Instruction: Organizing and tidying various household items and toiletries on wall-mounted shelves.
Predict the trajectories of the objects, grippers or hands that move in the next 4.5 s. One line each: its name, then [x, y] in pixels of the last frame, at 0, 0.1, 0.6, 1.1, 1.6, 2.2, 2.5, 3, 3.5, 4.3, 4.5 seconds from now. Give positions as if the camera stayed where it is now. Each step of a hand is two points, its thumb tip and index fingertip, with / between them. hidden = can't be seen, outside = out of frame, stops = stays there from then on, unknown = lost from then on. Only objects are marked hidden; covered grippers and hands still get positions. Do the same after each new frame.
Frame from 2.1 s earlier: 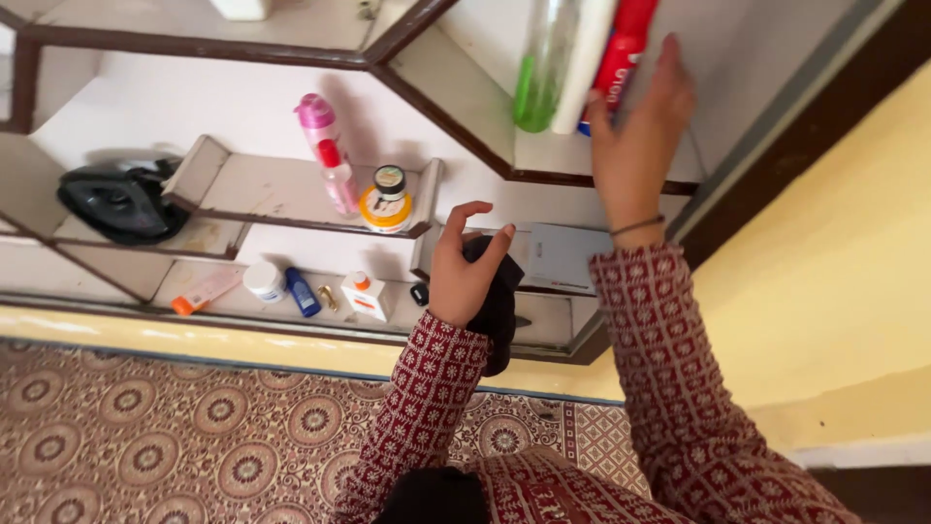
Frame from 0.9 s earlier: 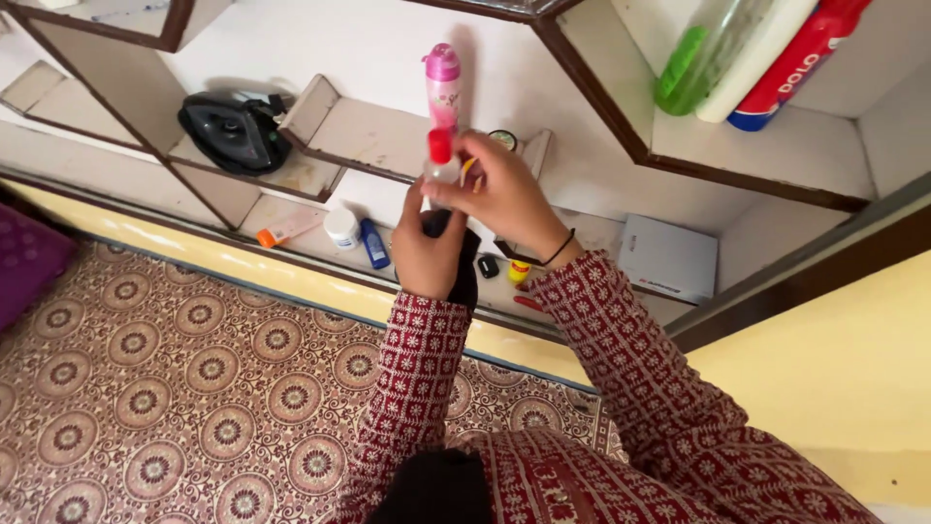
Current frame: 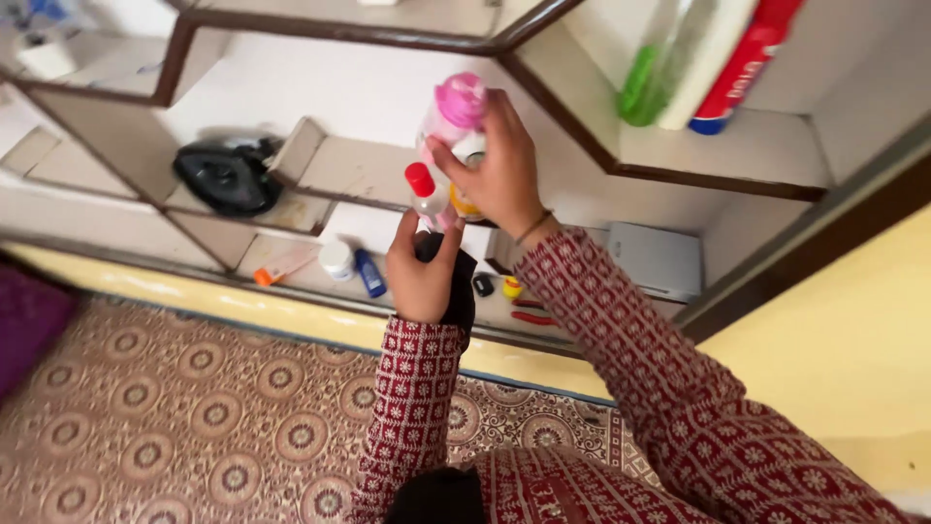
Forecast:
pink spray can: [451, 116] [542, 117] [867, 36] [832, 74] stops
small clear bottle with red cap: [429, 198] [461, 192] [692, 189] [717, 188] [873, 89] [843, 69] [888, 68] [848, 88] stops
yellow tub with small black jar stacked on it: [465, 189] [465, 189] [465, 189] [465, 189] [465, 189] [465, 189] [465, 189] [465, 189] [478, 187] [729, 159] [792, 141]
black printed cloth: [457, 285] [488, 281] [667, 296] [694, 288] [755, 265] [714, 285] [665, 303] [502, 281] [498, 292] [639, 287] [662, 295]
left hand: [458, 228]/[439, 210] [490, 223]/[470, 200] [711, 233]/[699, 201] [745, 232]/[727, 199] [814, 208]/[776, 141] [755, 237]/[736, 188] [694, 235]/[676, 194] [476, 222]/[449, 219] [467, 228]/[449, 225] [629, 221]/[607, 201] [657, 225]/[636, 204]
right hand: [435, 142]/[463, 94] [504, 132]/[560, 72] [822, 70]/[925, 17] [824, 109]/[866, 77] [854, 102]/[911, 73] [829, 111]/[894, 57] [794, 151]/[879, 90] [475, 226]/[497, 143] [465, 216]/[469, 160] [713, 162]/[807, 110] [778, 138]/[884, 93]

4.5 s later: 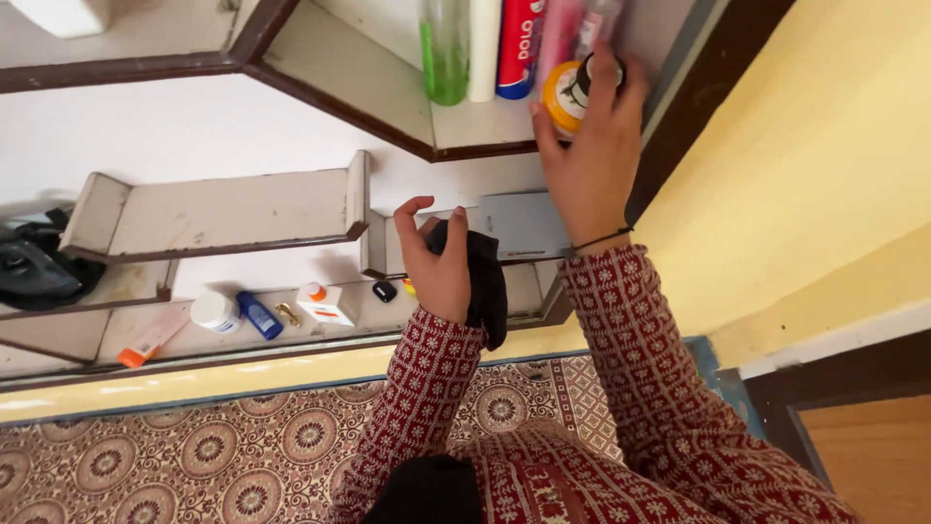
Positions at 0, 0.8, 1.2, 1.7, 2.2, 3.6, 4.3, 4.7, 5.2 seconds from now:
yellow tub with small black jar stacked on it: [577, 93] [584, 83] [600, 83] [616, 92] [616, 92] hidden hidden hidden hidden
white lotion bottle with orange cap: [324, 304] [324, 304] [324, 304] [324, 304] [324, 304] [272, 363] [258, 348] [292, 361] [203, 485]
black printed cloth: [484, 284] [496, 280] [490, 283] [479, 294] [373, 350] [293, 437] [287, 415] [299, 446] [282, 522]
left hand: [458, 217]/[433, 202] [469, 215]/[448, 202] [463, 219]/[441, 206] [452, 232]/[433, 221] [310, 303]/[302, 312] [256, 407]/[253, 409] [275, 367]/[239, 357] [311, 386]/[305, 363] [265, 473]/[240, 474]
right hand: [534, 106]/[591, 47] [563, 128]/[553, 98] [568, 128]/[565, 98] [543, 133]/[564, 101] [337, 304]/[343, 307] [280, 359]/[299, 331] [270, 342]/[296, 308] [292, 309]/[298, 303] [176, 457]/[155, 421]

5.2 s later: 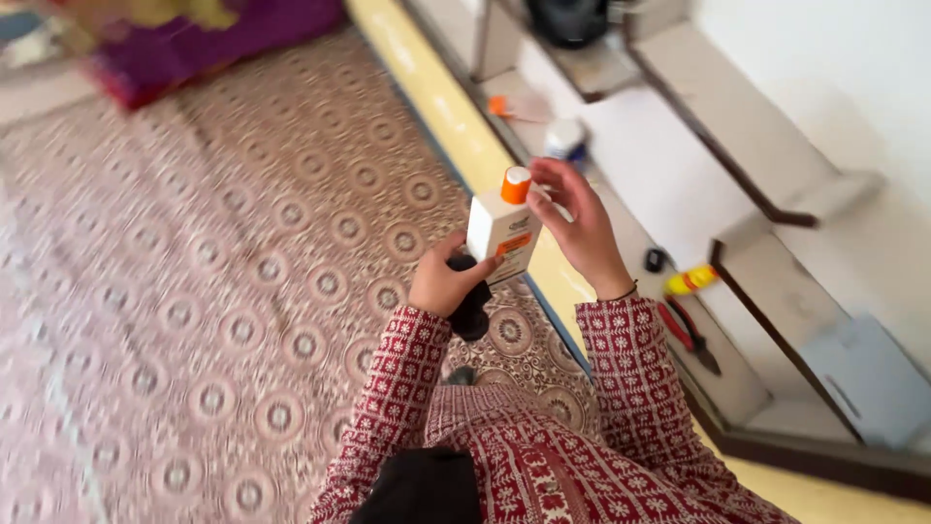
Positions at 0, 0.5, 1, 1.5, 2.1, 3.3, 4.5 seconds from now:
white lotion bottle with orange cap: [503, 233] [278, 296] [34, 475] outside outside outside outside
black printed cloth: [470, 301] [321, 368] [141, 502] [15, 503] outside outside outside
left hand: [503, 266]/[481, 243] [322, 314]/[291, 303] [121, 460]/[90, 463] outside outside outside outside
right hand: [520, 200]/[531, 162] [245, 278]/[243, 250] outside outside outside outside outside

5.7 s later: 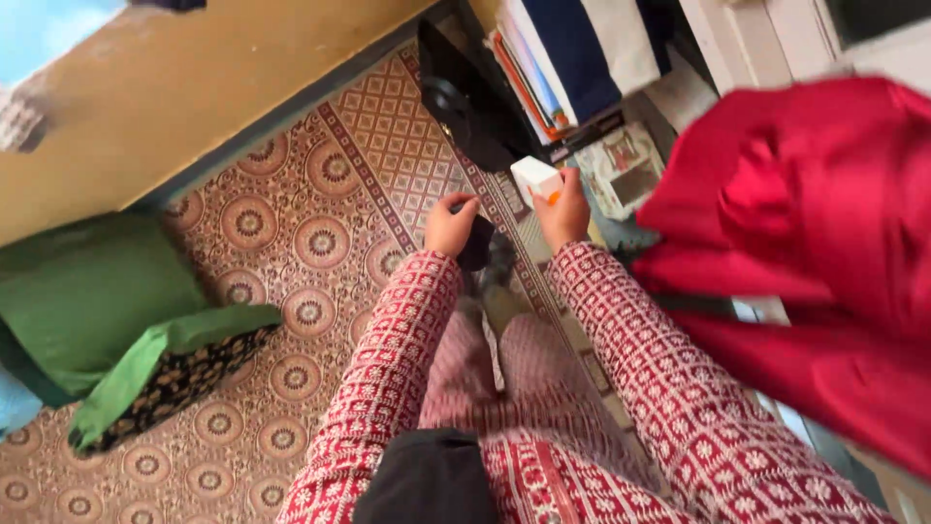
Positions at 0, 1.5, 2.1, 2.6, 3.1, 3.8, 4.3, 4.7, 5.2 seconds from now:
white lotion bottle with orange cap: [537, 180] [515, 80] [507, 101] [502, 84] [493, 113] hidden hidden hidden hidden
black printed cloth: [474, 242] [464, 149] [486, 134] [492, 136] [489, 152] [468, 193] [415, 158] [311, 197] [165, 518]
black handbag: [473, 105] [491, 35] [489, 39] [492, 44] [508, 114] [508, 114] [508, 114] [508, 114] hidden
left hand: [478, 203]/[474, 198] [475, 129]/[476, 126] [492, 113]/[498, 98] [498, 107]/[494, 95] [472, 122]/[470, 122] [428, 190]/[440, 163] [399, 183]/[385, 185] [285, 219]/[285, 246] outside
right hand: [535, 200]/[558, 176] [522, 109]/[530, 81] [510, 115]/[540, 117] [517, 112]/[538, 113] [525, 124]/[522, 125] [490, 193]/[479, 164] [445, 129]/[428, 112] [331, 166]/[305, 145] [145, 478]/[94, 517]

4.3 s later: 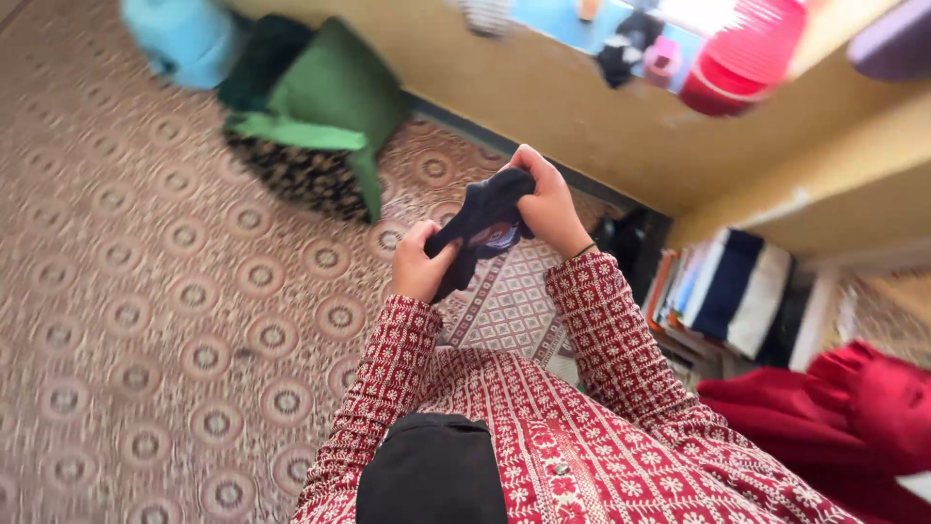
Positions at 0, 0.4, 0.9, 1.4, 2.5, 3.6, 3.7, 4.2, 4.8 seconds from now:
black printed cloth: [482, 226] [369, 247] outside outside outside outside outside outside outside
left hand: [460, 246]/[445, 246] [338, 263]/[331, 291] outside outside outside outside outside outside outside
right hand: [520, 202]/[506, 184] [396, 219]/[375, 195] [128, 520]/outside outside outside outside outside outside outside

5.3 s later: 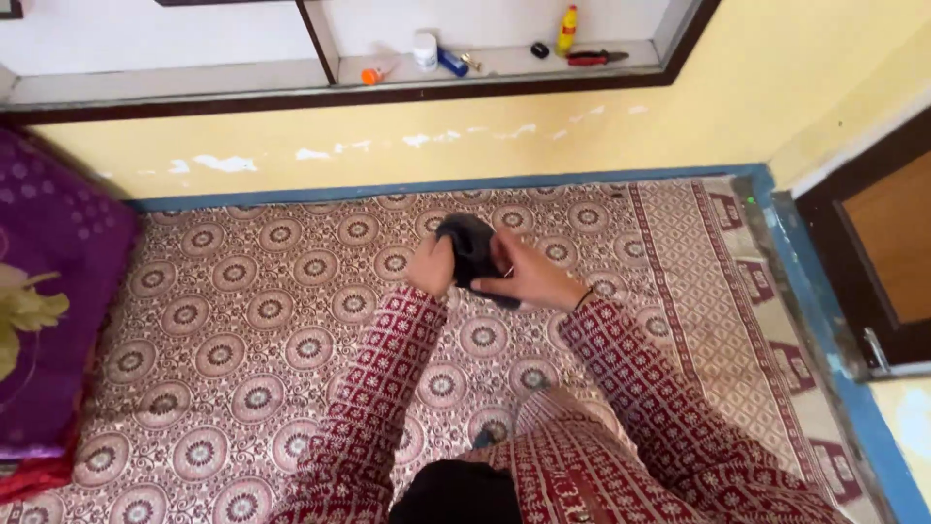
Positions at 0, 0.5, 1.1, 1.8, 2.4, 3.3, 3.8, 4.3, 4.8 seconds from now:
black printed cloth: [473, 258] [453, 194] [483, 123] [512, 89] [541, 115] outside outside outside outside
yellow bottle with red cap: [567, 31] [567, 31] [567, 31] [555, 94] [559, 71] outside outside outside outside
left hand: [444, 234]/[443, 242] [436, 161]/[437, 168] [491, 83]/[477, 117] [527, 67]/[507, 94] [551, 80]/[522, 119] outside outside outside outside
right hand: [477, 287]/[492, 257] [442, 204]/[465, 155] [493, 112]/[491, 92] [557, 100]/[557, 97] [552, 90]/[558, 76] outside outside outside outside

